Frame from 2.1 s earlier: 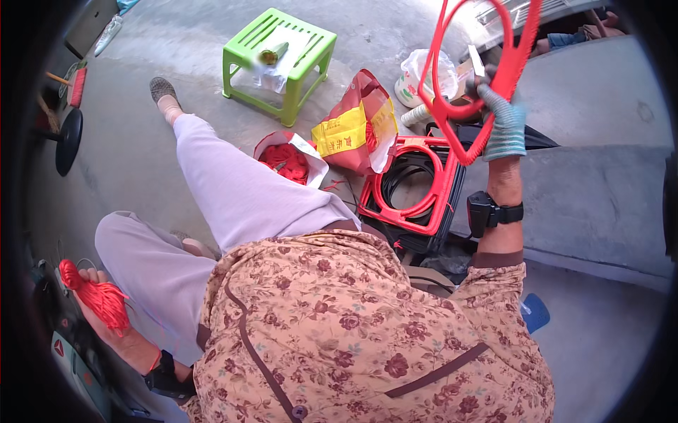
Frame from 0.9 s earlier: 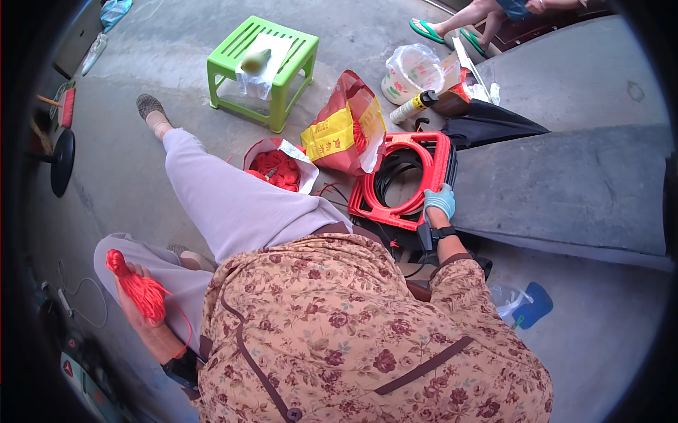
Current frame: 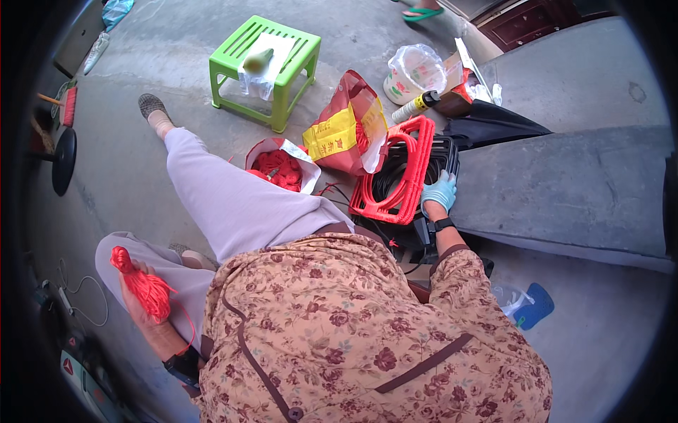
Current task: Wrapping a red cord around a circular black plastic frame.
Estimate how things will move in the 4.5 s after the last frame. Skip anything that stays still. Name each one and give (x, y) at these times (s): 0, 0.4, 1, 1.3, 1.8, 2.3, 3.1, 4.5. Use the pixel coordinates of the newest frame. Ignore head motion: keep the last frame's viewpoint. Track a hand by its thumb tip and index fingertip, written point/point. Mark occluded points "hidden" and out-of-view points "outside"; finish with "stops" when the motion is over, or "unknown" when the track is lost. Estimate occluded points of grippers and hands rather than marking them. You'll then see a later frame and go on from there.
bundle of red cord: (144, 286) (143, 286) (148, 289) (148, 274) (166, 271) (165, 265) (152, 316) (149, 296)
red plastic frame: (394, 171) (395, 171) (398, 177) (409, 170) (408, 181) (408, 181) (408, 181) (403, 180)
stack of red plastic frames: (396, 176) (397, 176) (399, 181) (411, 175) (409, 185) stops
black plastic frame: hidden hidden hidden hidden (451, 184) (490, 135) (125, 233) (174, 209)
black plastic frame: hidden hidden hidden hidden (450, 186) (490, 140) (156, 179) (197, 118)
left hand: (121, 265)/(132, 261) (122, 265)/(132, 262) (124, 268)/(133, 264) (119, 263)/(128, 257) (138, 254)/(148, 248) (133, 246)/(148, 237) (123, 314)/(110, 265) (118, 284)/(127, 247)
right hand: (421, 180)/(443, 172) (427, 186)/(439, 179) (428, 184)/(446, 182) (423, 186)/(427, 186) (452, 183)/(448, 186) (510, 132)/(511, 131) (146, 267)/(131, 246) (394, 220)/(405, 211)

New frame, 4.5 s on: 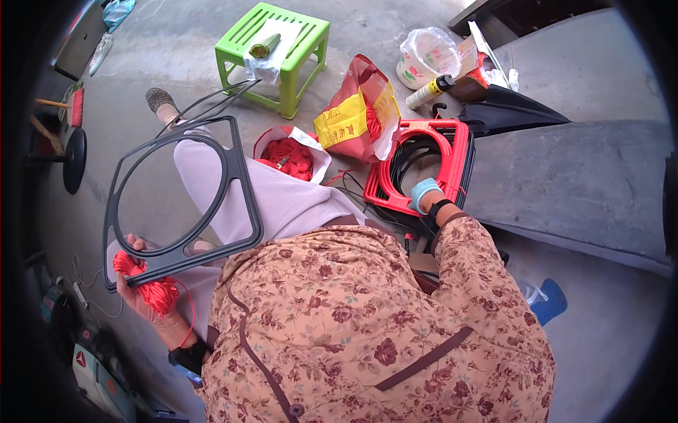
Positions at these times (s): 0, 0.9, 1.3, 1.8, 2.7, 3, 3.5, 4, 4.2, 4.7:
bundle of red cord: (151, 286) (156, 288) (156, 283) (156, 289) (159, 279) (159, 280) (159, 285) (161, 287) (161, 297) (166, 316)
red plastic frame: (417, 166) (363, 209) stops
stack of red plastic frames: (422, 170) (361, 216) stops
black plastic frame: (178, 197) (174, 202) (170, 197) (172, 198) (176, 198) (179, 197) (178, 199) (170, 204) (160, 208) (134, 241)
black plastic frame: (207, 108) (207, 108) (191, 110) (203, 106) (480, 47) (471, 136) (424, 182) (417, 176) (379, 212) hidden
left hand: (120, 274)/(130, 236) (126, 276)/(137, 243) (128, 278)/(140, 243) (135, 284)/(144, 249) (129, 264)/(142, 236) (129, 263)/(140, 237) (132, 266)/(135, 243) (143, 267)/(145, 238) (146, 277)/(143, 245) (152, 313)/(142, 281)
right hand: (409, 209)/(420, 199) (372, 176)/(374, 167) (180, 107)/(198, 97) (169, 121)/(195, 109) (520, 35)/(513, 42) (491, 107)/(491, 114) (437, 160)/(435, 163) (418, 121)/(432, 105) (296, 168)/(284, 119) (200, 247)/(181, 235)

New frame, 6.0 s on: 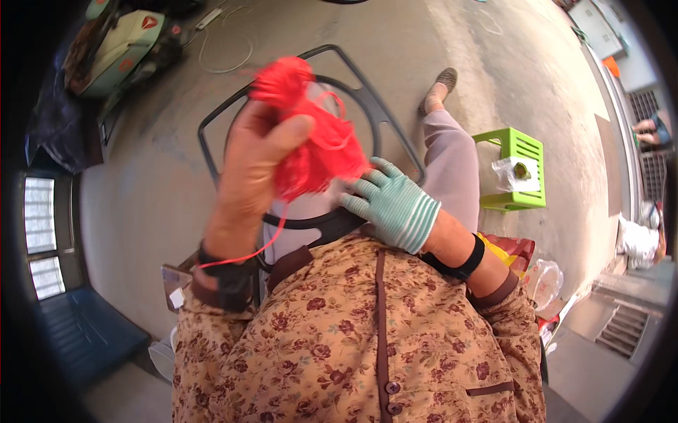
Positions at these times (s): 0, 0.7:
bundle of red cord: (312, 132) (471, 169)
left hand: (302, 124)/(301, 95) (402, 193)/(399, 195)
right hand: (367, 217)/(349, 194) (504, 153)/(484, 144)

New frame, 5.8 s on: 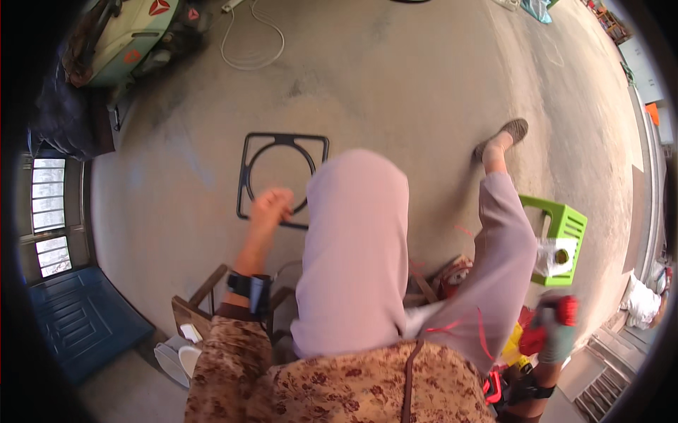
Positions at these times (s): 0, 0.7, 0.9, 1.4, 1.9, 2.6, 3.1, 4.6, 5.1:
bundle of red cord: (549, 324) (525, 313) (524, 312) (511, 311) (501, 304) (507, 332) (508, 326) (545, 334) (536, 351)
black plastic frame: (282, 180) (276, 178) (277, 180) (269, 171) (331, 168) (428, 274) (448, 292) stops
left hand: (288, 194)/(291, 195) (305, 206)/(298, 202) (301, 208)/(296, 202) (288, 199)/(286, 193) (349, 281)/(353, 232) (461, 289)/(459, 283) (479, 338)/(502, 306) (481, 285)/(472, 301) (476, 301)/(468, 310)
right hand: (547, 318)/(547, 308) (509, 304)/(511, 297) (506, 304)/(510, 297) (502, 297)/(504, 291) (505, 288)/(502, 285) (528, 310)/(517, 309) (493, 335)/(518, 296) (566, 339)/(561, 328) (558, 346)/(550, 345)

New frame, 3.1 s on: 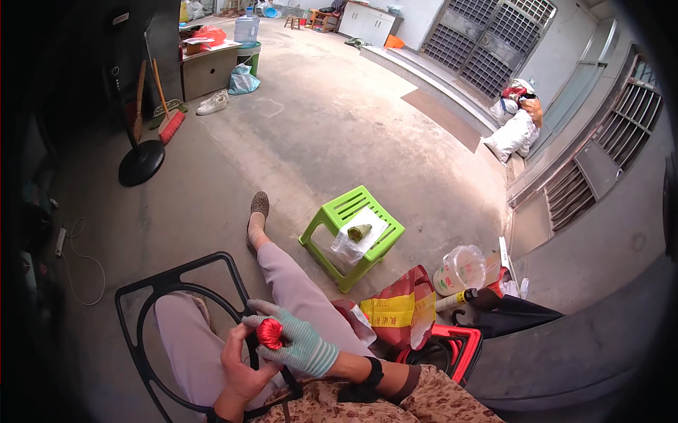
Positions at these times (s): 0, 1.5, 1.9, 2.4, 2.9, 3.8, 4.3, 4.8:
bundle of red cord: (270, 334) (400, 284) (403, 302) (297, 353) (311, 346) (310, 331) (320, 341) (285, 365)
black plastic frame: (199, 345) (199, 345) (199, 345) (199, 345) (193, 353) (105, 292) (217, 329) (193, 319)
left hand: (278, 356)/(256, 328) (219, 330)/(229, 341) (232, 340)/(238, 348) (253, 344)/(250, 348) (260, 358)/(244, 353) unknown
right hand: (259, 348)/(250, 314) (421, 263)/(404, 266) (413, 278)/(408, 285) (277, 358)/(276, 352) (292, 331)/(295, 331) (304, 314)/(287, 308) (296, 337)/(292, 333) (258, 364)/(260, 357)

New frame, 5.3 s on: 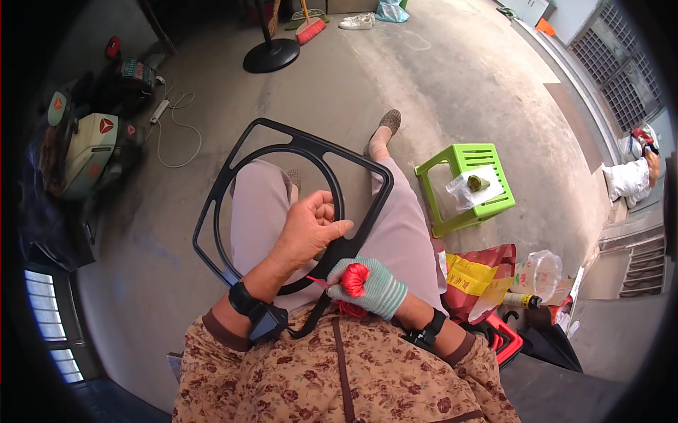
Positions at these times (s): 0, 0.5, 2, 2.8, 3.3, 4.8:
bundle of red cord: (354, 288) (381, 262) (440, 259) (443, 231) (344, 225) (412, 245)
black plastic frame: (286, 222) (270, 232) (264, 229) (284, 232) (284, 226) (271, 233)
left hand: (349, 222)/(345, 203) (327, 214)/(327, 206) (292, 230)/(300, 231) (329, 248)/(327, 252) (348, 256)/(350, 237) (327, 248)/(331, 253)
right hand: (330, 291)/(332, 282) (369, 234)/(369, 238) (459, 224)/(438, 222) (451, 217)/(452, 211) (338, 183)/(306, 199) (401, 234)/(397, 221)

